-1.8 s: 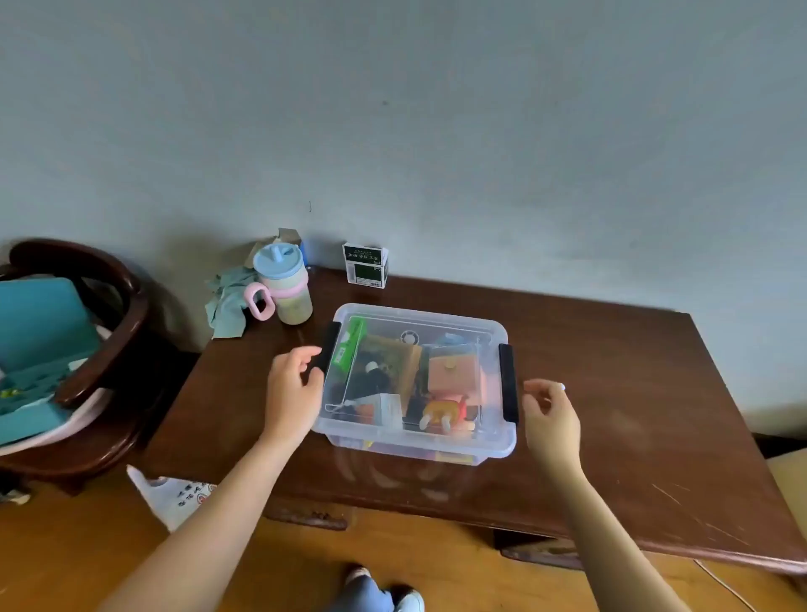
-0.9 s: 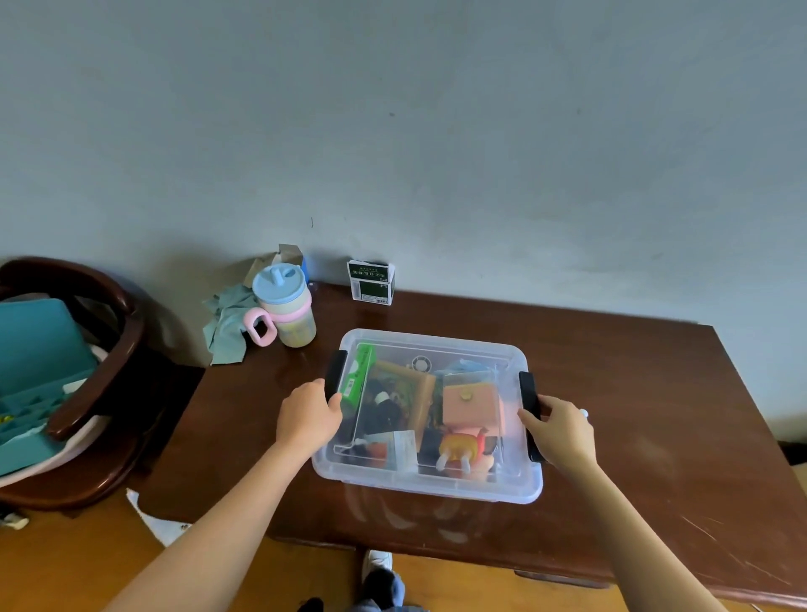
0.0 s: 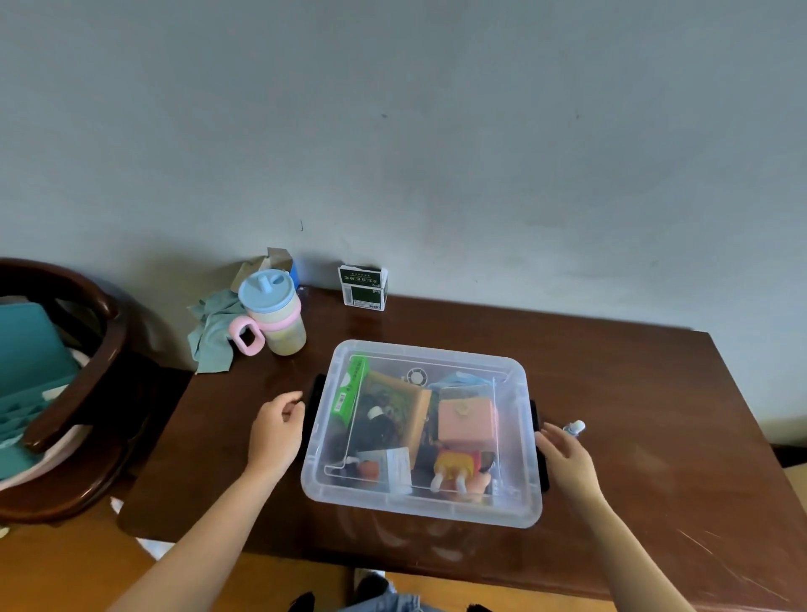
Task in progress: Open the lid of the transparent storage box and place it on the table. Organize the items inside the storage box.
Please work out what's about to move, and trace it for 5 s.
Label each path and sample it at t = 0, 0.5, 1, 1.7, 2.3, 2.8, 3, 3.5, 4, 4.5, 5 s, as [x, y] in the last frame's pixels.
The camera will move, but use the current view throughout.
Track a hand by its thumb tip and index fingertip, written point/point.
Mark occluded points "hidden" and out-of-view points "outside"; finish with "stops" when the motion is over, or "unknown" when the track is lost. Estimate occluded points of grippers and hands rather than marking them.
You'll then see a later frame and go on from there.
clear plastic lid: [425, 429] [424, 429] [481, 338] [642, 332] [701, 464] [689, 471] [696, 468] stops
green and white carton: [349, 389] [349, 389] [349, 389] [349, 389] [349, 389] [349, 389] [349, 389] [349, 389] [361, 371] [370, 371] [371, 370]
left hand: [296, 403]/[300, 394] [327, 396]/[328, 397] [362, 306]/[367, 293] [616, 325]/[621, 310] [674, 470]/[670, 461] [657, 484]/[641, 478] [666, 452]/[676, 458] [457, 364]/[473, 361] [364, 384]/[370, 369] [369, 383]/[382, 352] [399, 366]/[406, 358]
right hand: [537, 438]/[542, 427] [525, 418]/[522, 425] [582, 344]/[579, 339] [735, 424]/[715, 393] outside/[799, 562] outside [769, 504]/[754, 488] [573, 386]/[560, 383] [482, 385]/[472, 378] [466, 440]/[455, 376] [454, 443]/[450, 375]

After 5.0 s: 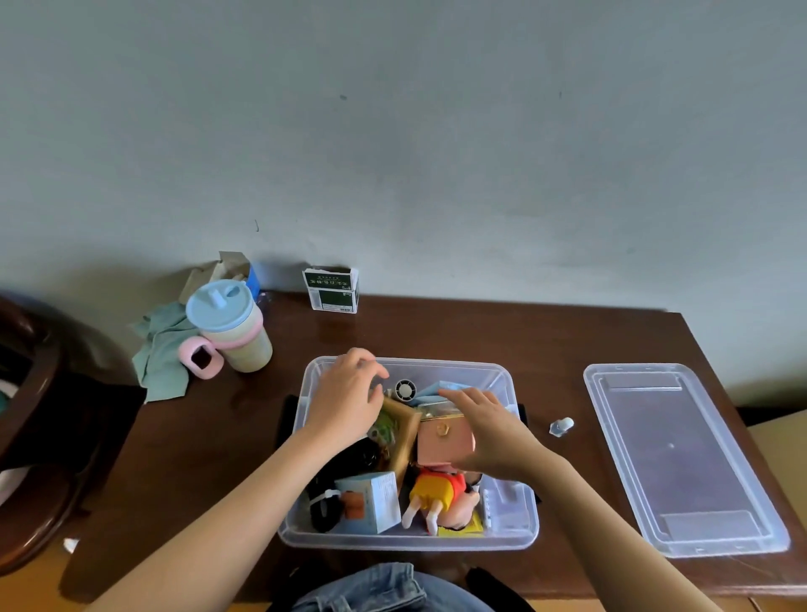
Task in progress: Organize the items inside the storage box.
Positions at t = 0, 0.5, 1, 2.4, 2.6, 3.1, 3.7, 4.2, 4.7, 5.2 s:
small clear bottle with white cap: [561, 427] [563, 425] [556, 414] [449, 381] [454, 379] [501, 388] [497, 392] [489, 397] [480, 402] [472, 406]
pink box with clear top: [445, 439] [463, 444] [473, 447] [373, 425] [367, 432] [345, 438] stops
large light blue packet: [440, 391] [440, 391] [440, 391] [405, 386] [402, 386] [397, 377] [397, 377] [411, 381] [412, 382] [434, 388]
small light blue packet: hidden hidden hidden [443, 410] [443, 410] [464, 411] [462, 430] [460, 444] [458, 449] hidden
left hand: [378, 382]/[386, 371] [481, 416]/[471, 390] [467, 487]/[474, 402] [347, 450]/[367, 361] [359, 465]/[366, 387] [459, 400]/[448, 402] [445, 422]/[467, 428] [457, 464]/[468, 443] [448, 468]/[466, 438] [456, 445]/[450, 440]
right hand: [445, 462]/[434, 387] [563, 420]/[573, 409] [560, 411]/[555, 407] [453, 371]/[447, 383] [455, 371]/[450, 383] [505, 380]/[497, 389] [500, 388]/[497, 396] [491, 410]/[482, 396] [479, 418]/[471, 414] [469, 441]/[468, 409]

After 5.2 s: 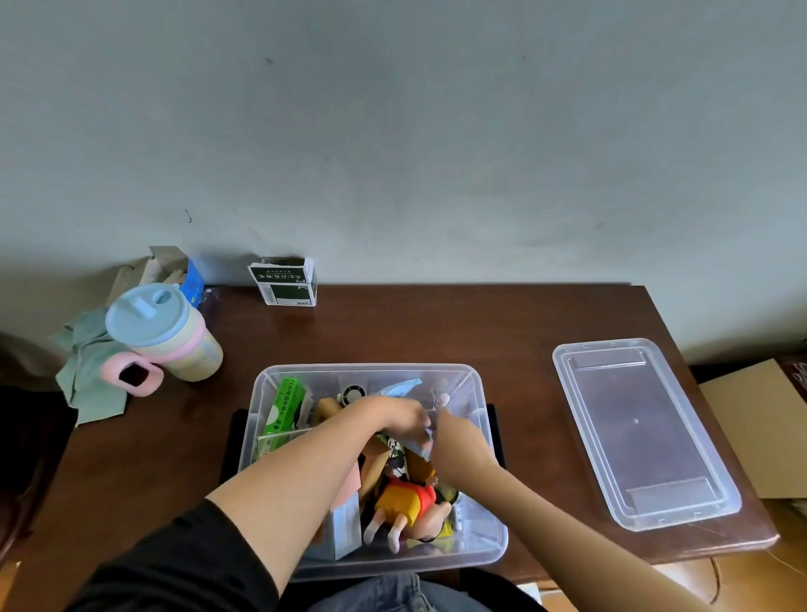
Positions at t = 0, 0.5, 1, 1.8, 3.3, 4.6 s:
small clear bottle with white cap: [441, 403] [451, 403] [452, 403] [451, 435] stops
green and white carton: [285, 410] [285, 410] [285, 410] hidden [277, 402] [446, 369]
large light blue packet: [400, 389] [404, 391] [404, 391] [411, 418] stops
small light blue packet: hidden hidden hidden [402, 434] hidden [421, 442]
left hand: [426, 444]/[420, 437] [430, 404]/[438, 404] [433, 408]/[434, 406] [381, 398]/[392, 394] [282, 378]/[267, 355] [394, 384]/[400, 365]
right hand: [439, 439]/[437, 405] [433, 427]/[427, 407] [431, 427]/[430, 405] [409, 442]/[423, 428] [391, 425]/[373, 434] [469, 380]/[481, 384]

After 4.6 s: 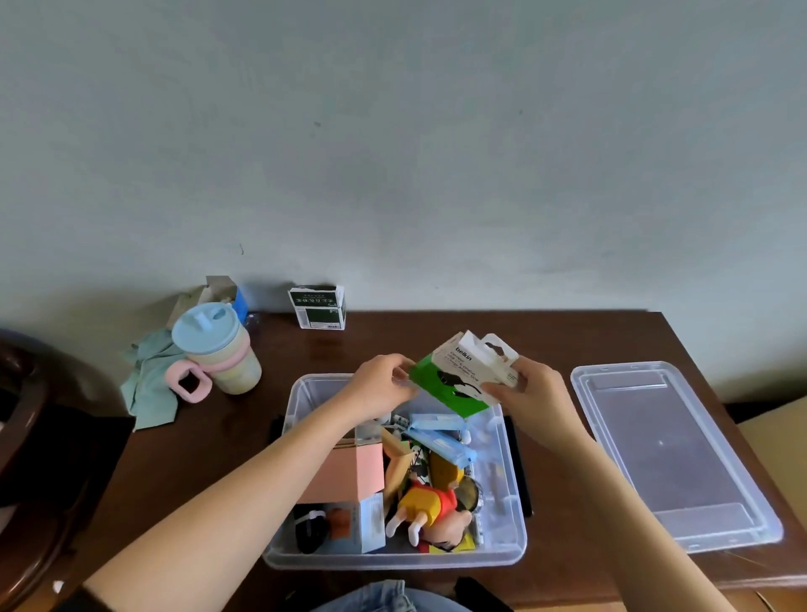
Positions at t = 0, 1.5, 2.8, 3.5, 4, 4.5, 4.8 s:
small clear bottle with white cap: [464, 437] [464, 437] [471, 412] [468, 410] [468, 411] hidden hidden
green and white carton: [463, 375] [475, 368] [491, 354] [487, 355] [491, 352] [454, 378] [433, 382]
large light blue packet: [435, 423] [458, 504] [445, 533] stops
small light blue packet: [441, 445] [469, 478] [447, 473] stops
left hand: [416, 390]/[421, 374] [423, 471]/[443, 484] [464, 426]/[460, 432] [468, 419]/[458, 425] [460, 425]/[451, 422] [413, 431]/[409, 441] [405, 442]/[401, 439]
right hand: [484, 385]/[495, 388] [490, 384]/[499, 381] [502, 375]/[509, 358] [500, 378]/[506, 360] [503, 376]/[508, 357] [475, 396]/[474, 384] [457, 391]/[455, 380]

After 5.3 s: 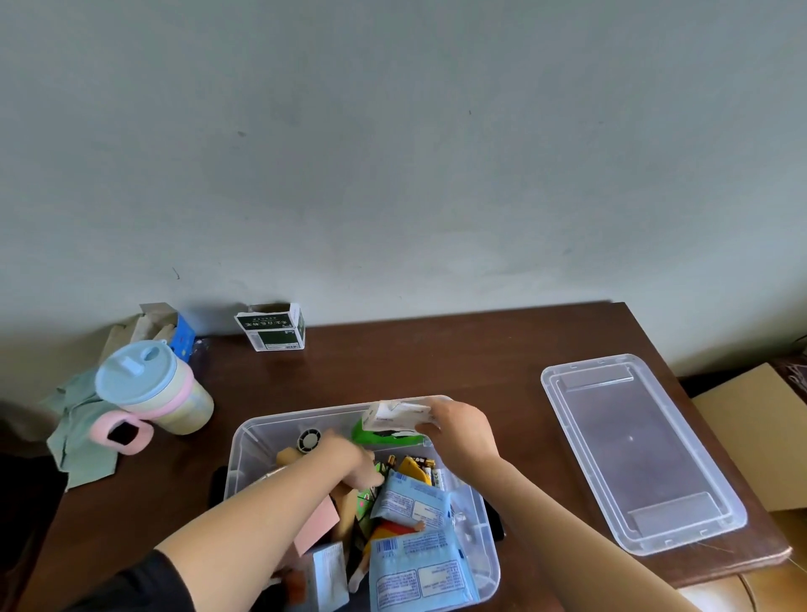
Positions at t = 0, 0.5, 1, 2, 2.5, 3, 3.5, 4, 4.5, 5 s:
pink box with clear top: [315, 524] [315, 524] [315, 524] [315, 524] [274, 553] [233, 594] [206, 593] stops
green and white carton: [393, 423] [386, 433] [382, 455] stops
large light blue packet: [420, 570] [420, 570] [420, 570] [420, 570] [420, 570] [420, 570] [414, 588] [285, 422] [262, 484] [262, 484]
small light blue packet: [412, 501] [412, 501] [412, 501] [394, 499] [384, 486] [250, 469] [246, 492] [246, 492] hidden hidden
doll in red and yellow: [388, 531] [388, 531] [388, 531] [388, 531] [388, 531] [388, 531] [388, 531] [388, 531] [388, 531] [384, 550]
left hand: [381, 467]/[370, 444] [384, 475]/[359, 470] [376, 441]/[370, 439] [354, 439]/[355, 450] [320, 554]/[322, 450] [291, 487]/[288, 469] [286, 448]/[297, 435] [224, 424]/[246, 404] [274, 422]/[291, 417] [333, 434]/[348, 432]
right hand: [419, 416]/[415, 407] [424, 435]/[408, 412] [415, 471]/[410, 471] [398, 509]/[402, 469] [392, 498]/[403, 470] [284, 442]/[263, 431] [396, 593]/[406, 526] [312, 411]/[307, 406] [382, 445]/[392, 453] [394, 571]/[396, 525]

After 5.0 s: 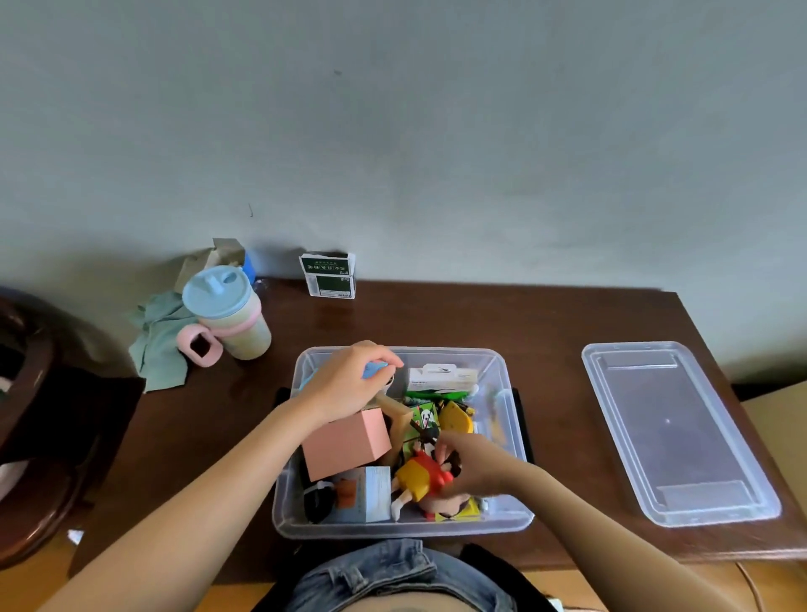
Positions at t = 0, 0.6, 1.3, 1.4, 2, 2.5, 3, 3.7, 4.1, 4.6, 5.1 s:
doll in red and yellow: [425, 478] [400, 489] [441, 482] [441, 482] [441, 482] [441, 482] [441, 482] [441, 482] [433, 481] [444, 493] [444, 493]
yellow tape measure: [455, 419] [455, 419] [452, 421] [451, 421] [411, 467] [347, 497] stops
small round jar with grey top: [469, 468] [469, 468] [469, 468] [469, 468] [469, 468] [469, 468] [470, 466] [460, 459] [411, 505] [404, 503] [404, 503]
left hand: [392, 366]/[404, 366] [401, 402]/[418, 400] [421, 439]/[426, 427] [415, 430]/[421, 419] [424, 400]/[431, 408] [431, 404]/[434, 407] [420, 420]/[431, 414] [414, 426]/[452, 411] [433, 436]/[453, 430] [452, 442]/[442, 442] [449, 423]/[430, 442]
right hand: [432, 497]/[435, 460] [422, 510]/[411, 467] [468, 428]/[477, 394] [458, 429]/[458, 431] [418, 474]/[419, 456] [355, 503]/[355, 459] [484, 453]/[482, 457] [452, 467]/[460, 456] [433, 498]/[420, 500] [466, 438]/[463, 434] [473, 422]/[462, 419]

